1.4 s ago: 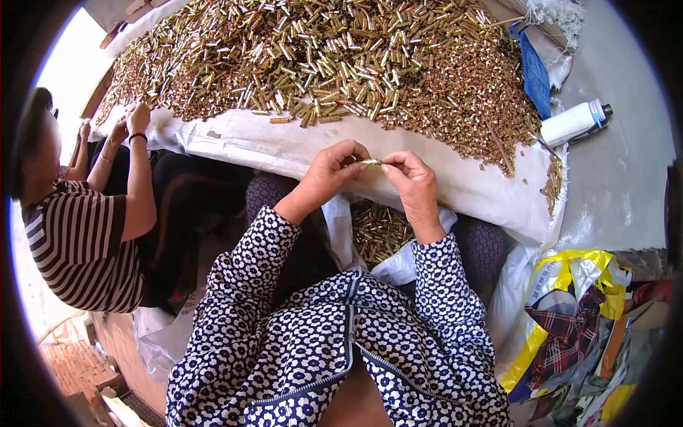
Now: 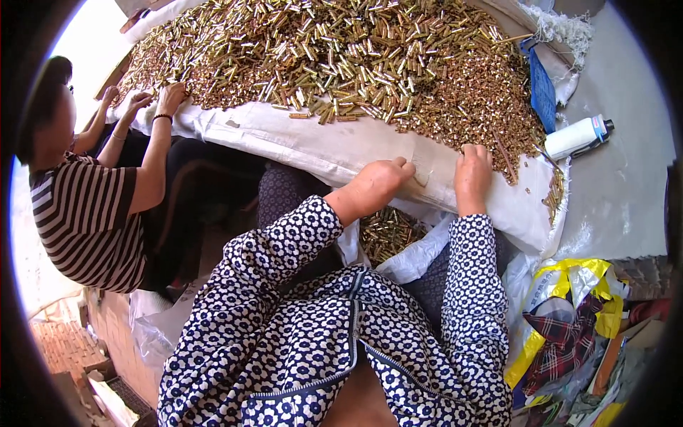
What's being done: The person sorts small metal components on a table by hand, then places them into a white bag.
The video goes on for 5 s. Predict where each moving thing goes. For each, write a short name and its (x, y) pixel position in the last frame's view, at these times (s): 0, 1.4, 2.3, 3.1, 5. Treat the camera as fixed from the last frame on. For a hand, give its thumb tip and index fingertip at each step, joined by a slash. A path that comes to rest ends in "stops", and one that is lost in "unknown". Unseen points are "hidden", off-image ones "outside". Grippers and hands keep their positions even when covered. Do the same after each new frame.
small brass tube: hidden (389, 142) (404, 166) hidden hidden
left hand: (397, 181)/(402, 176) (386, 145)/(385, 139) (398, 167)/(396, 165) (409, 178)/(410, 174) (387, 155)/(402, 155)
right hand: (465, 155)/(465, 151) (437, 167)/(438, 162) (412, 172)/(412, 169) (434, 176)/(432, 172) (408, 181)/(407, 166)

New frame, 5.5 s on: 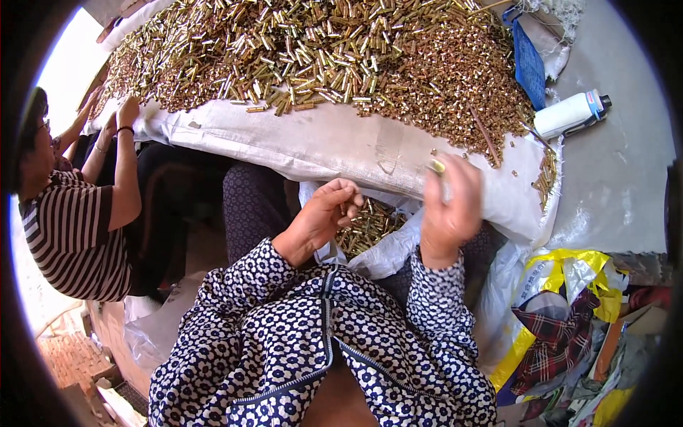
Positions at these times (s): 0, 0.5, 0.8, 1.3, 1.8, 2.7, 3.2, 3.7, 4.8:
small brass tube: (435, 167) (394, 162) hidden hidden hidden hidden hidden hidden hidden
small brass tube: hidden hidden hidden hidden (366, 133) (368, 157) hidden hidden hidden
left hand: (350, 185)/(354, 191) (349, 190)/(353, 196) (356, 214)/(357, 208) (358, 111)/(360, 104) (364, 122)/(367, 118) (358, 147)/(361, 150) (375, 164)/(376, 160) (346, 99)/(341, 88) (359, 161)/(363, 153)
right hand: (415, 171)/(430, 157) (401, 170)/(403, 161) (412, 172)/(416, 164) (424, 151)/(426, 146) (402, 157)/(402, 150) (380, 167)/(381, 160) (458, 166)/(464, 154) (428, 155)/(426, 147) (385, 165)/(386, 160)

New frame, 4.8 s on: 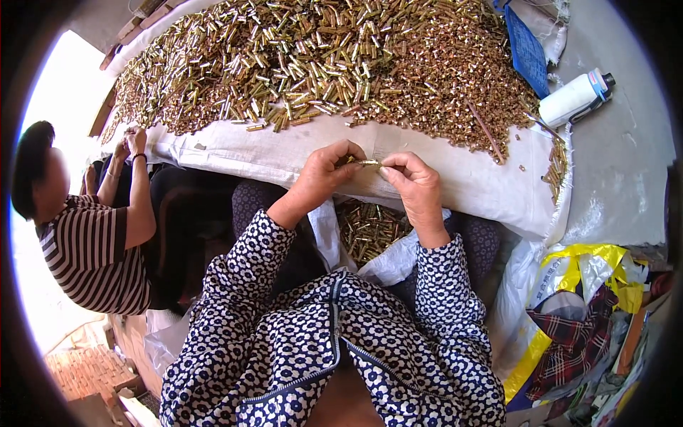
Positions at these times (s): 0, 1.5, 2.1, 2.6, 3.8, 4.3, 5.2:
left hand: (358, 168)/(361, 160) (361, 162)/(363, 160) (358, 148)/(362, 147) (348, 113)/(348, 104) (360, 157)/(362, 156) (382, 175)/(381, 172) (325, 155)/(327, 155)
right hand: (383, 170)/(384, 165) (384, 174)/(383, 168) (446, 155)/(447, 141) (429, 155)/(428, 149) (382, 169)/(383, 165) (423, 164)/(421, 156) (460, 153)/(463, 142)

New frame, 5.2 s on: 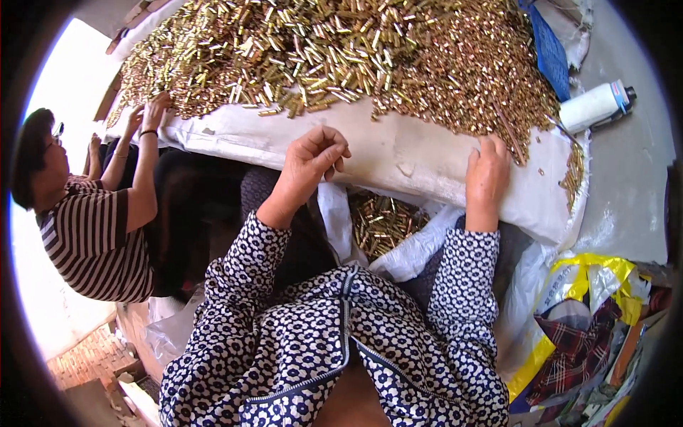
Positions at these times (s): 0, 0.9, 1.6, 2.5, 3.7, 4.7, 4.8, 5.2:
small brass tube: hidden (356, 131) (368, 156) hidden hidden hidden hidden hidden
small brass tube: hidden hidden hidden hidden (358, 136) (376, 145) (382, 146) hidden
left hand: (341, 144)/(343, 145) (354, 134)/(357, 125) (356, 146)/(361, 144) (363, 150)/(368, 143) (355, 142)/(353, 138) (366, 141)/(368, 142) (375, 146)/(374, 144) (386, 163)/(390, 154)
right hand: (479, 149)/(482, 138) (404, 159)/(403, 151) (382, 163)/(381, 159) (388, 133)/(386, 120) (381, 147)/(383, 142) (386, 151)/(389, 149) (389, 153)/(393, 152) (442, 130)/(445, 121)

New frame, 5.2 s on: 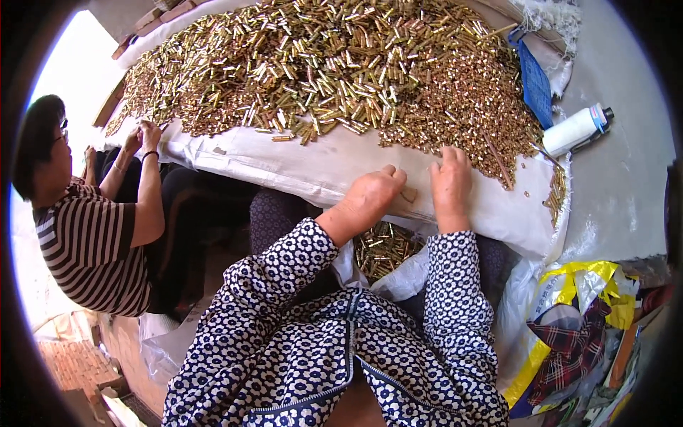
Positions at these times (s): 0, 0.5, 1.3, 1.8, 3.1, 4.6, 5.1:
left hand: (388, 191)/(392, 183) (376, 162)/(376, 167) (367, 168)/(370, 173) (374, 172)/(376, 178) (383, 168)/(386, 178) (386, 264)/(393, 258) (360, 268)/(365, 259)
right hand: (438, 161)/(441, 153) (447, 160)/(447, 156) (393, 186)/(392, 181) (394, 189)/(393, 184) (439, 172)/(437, 165) (426, 173)/(427, 170) (435, 190)/(436, 183)

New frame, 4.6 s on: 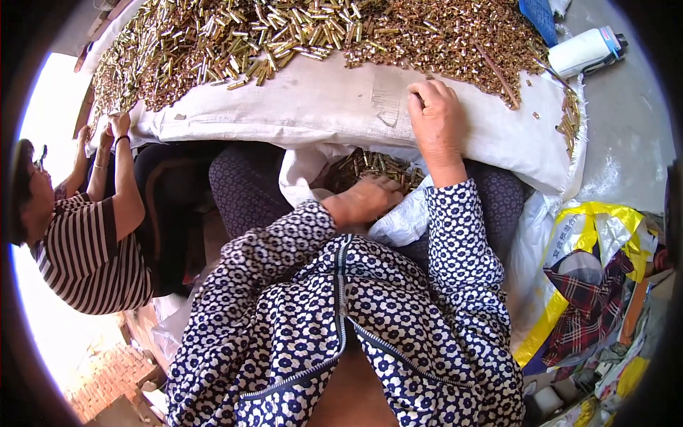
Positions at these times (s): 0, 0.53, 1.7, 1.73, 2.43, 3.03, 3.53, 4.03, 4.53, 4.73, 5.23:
white woven bag of metal parts: (363, 190) (363, 190) (375, 201) (374, 202) (385, 204) (384, 205) (382, 201) (386, 201) (381, 199) (381, 198) (376, 191)
left hand: (383, 202)/(391, 195) (355, 210)/(360, 199) (358, 222)/(356, 220) (359, 220)/(359, 218) (369, 216)/(371, 215) (376, 172)/(379, 163) (372, 168)/(378, 150) (377, 172)/(381, 151) (366, 176)/(370, 158) (374, 179)/(377, 164) (367, 200)/(375, 191)
right hand: (414, 95)/(415, 90) (426, 112)/(426, 103) (403, 250)/(412, 237) (412, 230)/(424, 217) (464, 172)/(463, 156) (384, 214)/(383, 207) (385, 182)/(380, 167) (365, 202)/(356, 192) (385, 205)/(383, 198) (377, 241)/(370, 240) (378, 233)/(373, 218)

